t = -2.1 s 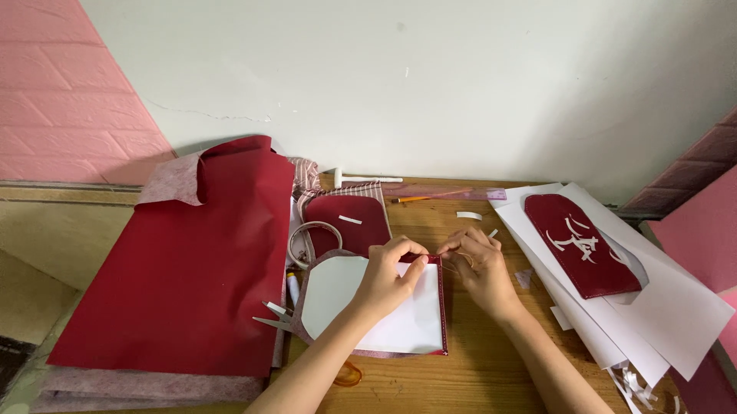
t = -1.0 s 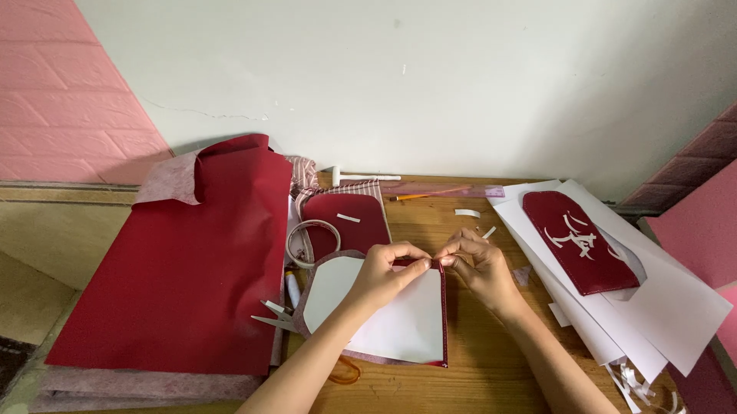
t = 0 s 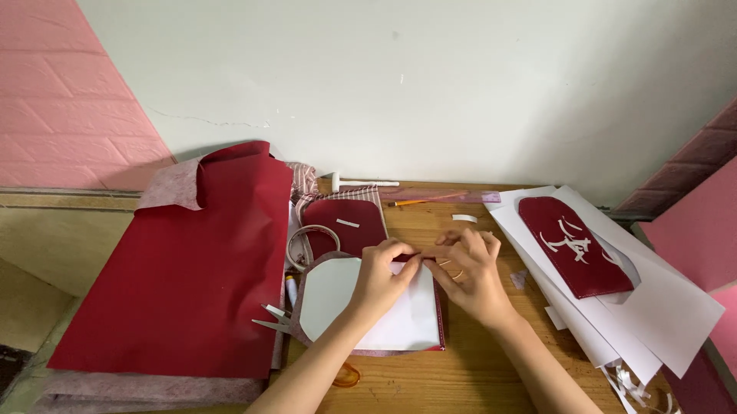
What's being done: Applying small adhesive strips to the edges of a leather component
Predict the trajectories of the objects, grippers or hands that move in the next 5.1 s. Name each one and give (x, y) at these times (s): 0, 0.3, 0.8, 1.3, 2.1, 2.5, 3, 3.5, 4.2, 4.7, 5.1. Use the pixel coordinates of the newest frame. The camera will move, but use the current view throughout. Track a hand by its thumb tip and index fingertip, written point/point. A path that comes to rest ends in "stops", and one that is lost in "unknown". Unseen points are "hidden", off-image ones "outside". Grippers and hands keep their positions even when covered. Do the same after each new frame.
sewing needle with thread: (421, 259) (423, 258) (423, 261) (551, 223) (422, 255) (421, 254) (422, 254) (424, 254) (430, 258) (552, 216) (546, 244)
left hand: (421, 257)/(421, 254) (421, 254)/(419, 255) (423, 257)/(425, 253) (398, 246)/(400, 246) (409, 251)/(414, 246) (409, 250)/(414, 246) (412, 257)/(417, 254) (412, 253)/(415, 248) (431, 267)/(429, 257) (420, 257)/(422, 256) (416, 256)/(417, 255)
right hand: (427, 265)/(427, 257) (431, 264)/(431, 263) (432, 263)/(427, 264) (604, 204)/(600, 214) (427, 261)/(423, 257) (427, 262)/(423, 259) (429, 263)/(423, 260) (427, 262)/(426, 267) (436, 257)/(431, 261) (578, 215)/(572, 220) (591, 211)/(588, 218)

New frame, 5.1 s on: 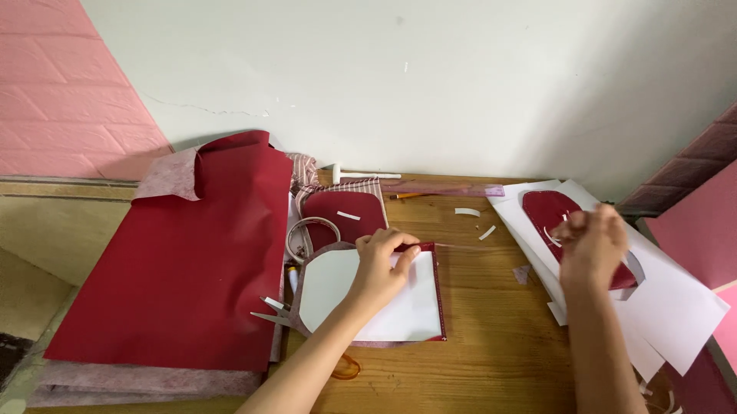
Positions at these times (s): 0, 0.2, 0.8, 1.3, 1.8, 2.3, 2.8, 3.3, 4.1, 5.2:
red leather panel with white backing: (370, 294) (370, 297) (371, 298) (372, 302) (375, 305) (374, 302) (365, 295) (359, 282) (365, 312) (361, 303)
sewing needle with thread: (550, 240) (474, 262) (437, 249) (436, 256) (439, 257) (445, 251) (442, 264) hidden hidden hidden
left hand: (417, 251)/(419, 249) (423, 256)/(425, 253) (424, 256)/(427, 254) (427, 261)/(432, 259) (428, 259)/(432, 257) (428, 258)/(430, 256) (419, 255)/(412, 254) (408, 240)/(404, 229) (342, 272)/(351, 261) (371, 280)/(365, 250)
right hand: (598, 206)/(595, 214) (483, 223)/(478, 215) (443, 249)/(440, 250) (444, 253)/(440, 258) (442, 257)/(439, 260) (444, 246)/(441, 246) (450, 255)/(458, 264) (621, 267)/(607, 273) (400, 287)/(422, 280) (406, 258)/(405, 259)

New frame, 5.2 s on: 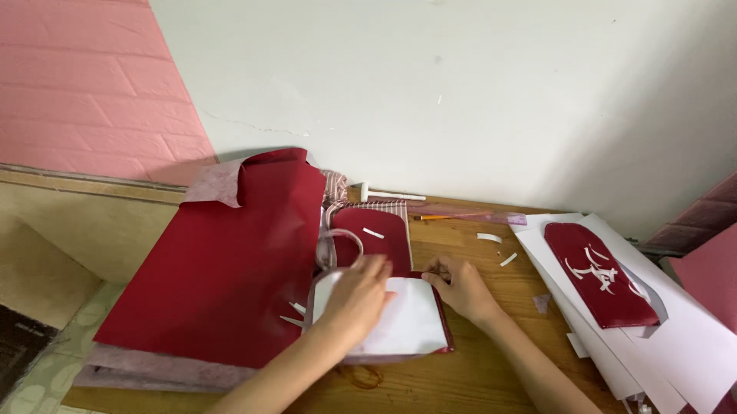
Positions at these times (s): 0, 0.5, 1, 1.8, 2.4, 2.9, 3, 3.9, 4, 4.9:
red leather panel with white backing: (380, 315) (385, 322) (381, 317) (381, 316) (383, 314) (382, 315) (383, 314) (386, 316) (386, 317) (370, 298)
sewing needle with thread: hidden hidden (433, 261) (426, 268) (430, 264) (428, 265) (429, 265) hidden hidden (409, 262)
left hand: (391, 293)/(387, 265) (393, 311)/(364, 276) (428, 264)/(431, 268) (421, 265)/(421, 258) (423, 261)/(423, 252) (422, 263)/(424, 260) (423, 262)/(425, 261) (427, 272)/(430, 272) (427, 273)/(432, 272) (397, 243)/(398, 238)
right hand: (426, 276)/(425, 276) (425, 273)/(427, 275) (436, 267)/(436, 256) (435, 270)/(429, 267) (434, 267)/(436, 269) (433, 272)/(433, 267) (434, 272)/(435, 267) (438, 272)/(440, 271) (440, 271)/(442, 273) (435, 284)/(428, 288)

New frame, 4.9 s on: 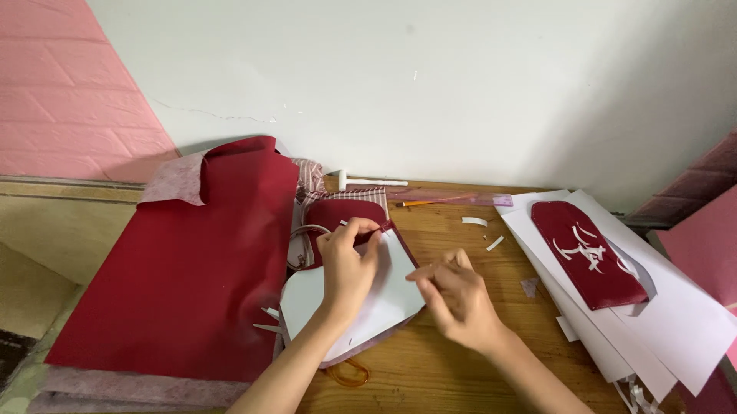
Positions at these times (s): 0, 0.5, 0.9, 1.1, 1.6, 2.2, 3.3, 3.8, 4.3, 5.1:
red leather panel with white backing: (351, 297) (361, 298) (379, 301) (389, 273) (387, 276) (383, 272) (361, 314) (360, 312) (360, 314) (365, 318)
sewing needle with thread: (391, 255) (395, 279) (428, 297) (435, 288) (456, 262) (480, 231) (471, 264) (423, 260) (422, 263) hidden
left hand: (378, 236)/(378, 231) (392, 240)/(395, 235) (437, 253)/(431, 235) (393, 221)/(406, 223) (433, 249)/(428, 253) (466, 240)/(457, 241) (416, 271)/(418, 268) (413, 265)/(415, 263) (411, 269)/(414, 266) (418, 275)/(421, 264)
right hand: (419, 281)/(412, 285) (479, 269)/(471, 274) (444, 247)/(443, 254) (454, 243)/(454, 247) (447, 248)/(443, 253) (496, 222)/(486, 226) (491, 245)/(466, 227) (433, 266)/(424, 259) stops

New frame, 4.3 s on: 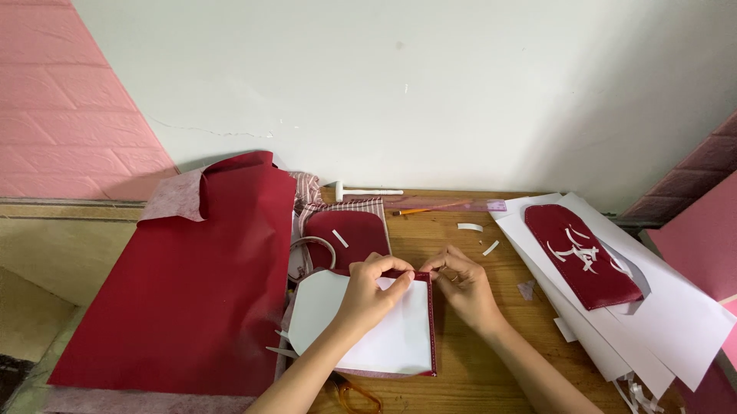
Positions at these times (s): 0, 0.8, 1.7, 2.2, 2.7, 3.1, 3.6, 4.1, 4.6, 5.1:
red leather panel with white backing: (360, 323) (365, 327) (376, 305) (362, 298) (354, 302) (366, 310) (374, 311) (372, 312) (369, 308) (344, 290)
sewing needle with thread: (419, 270) hidden hidden (516, 224) (499, 253) (422, 269) (423, 264) hidden hidden hidden
left hand: (408, 277)/(411, 274) (416, 283)/(418, 272) (430, 261)/(435, 252) (410, 254)/(412, 244) (394, 254)/(393, 251) (407, 261)/(408, 255) (416, 264)/(414, 260) (423, 270)/(426, 269) (410, 261)/(416, 257) (371, 240)/(368, 228)
right hand: (426, 275)/(422, 275) (427, 274)/(425, 270) (446, 257)/(445, 256) (559, 227)/(551, 232) (520, 227)/(521, 225) (425, 279)/(427, 272) (428, 275)/(429, 270) (435, 274)/(435, 274) (432, 270)/(433, 285) (416, 317)/(409, 309)

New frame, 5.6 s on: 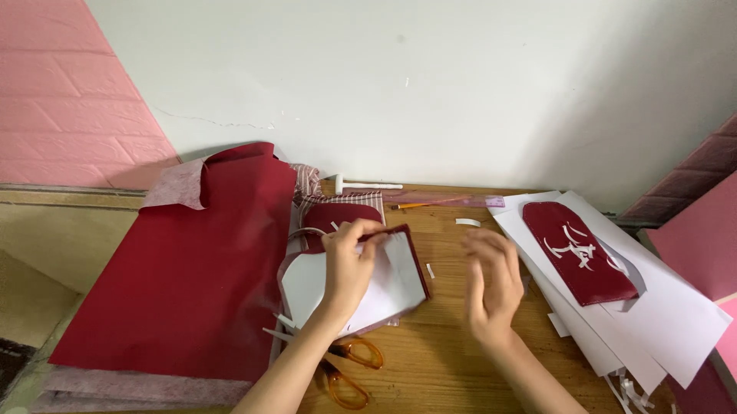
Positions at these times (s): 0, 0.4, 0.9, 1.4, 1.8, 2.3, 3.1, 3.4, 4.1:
red leather panel with white backing: (355, 285) (369, 300) (393, 291) (413, 281) (412, 281) (404, 280) (399, 285) (408, 280) (511, 214)
orange-handled scissors: (328, 358) (328, 358) (328, 358) (328, 358) (328, 358) (328, 358) (328, 358) (328, 358) (373, 240)
left hand: (382, 237)/(384, 233) (420, 264)/(413, 251) (381, 238)/(374, 256) (383, 251)/(382, 239) (379, 239)/(382, 236) (383, 235)/(382, 240) (424, 256)/(421, 253) (424, 273)/(417, 219) (388, 260)/(369, 227)
right hand: (476, 258)/(462, 245) (437, 247)/(429, 255) (450, 238)/(448, 246) (474, 227)/(471, 231) (476, 227)/(471, 230) (469, 228)/(463, 234) (455, 238)/(435, 244) (444, 244)/(448, 237) (572, 218)/(570, 220)

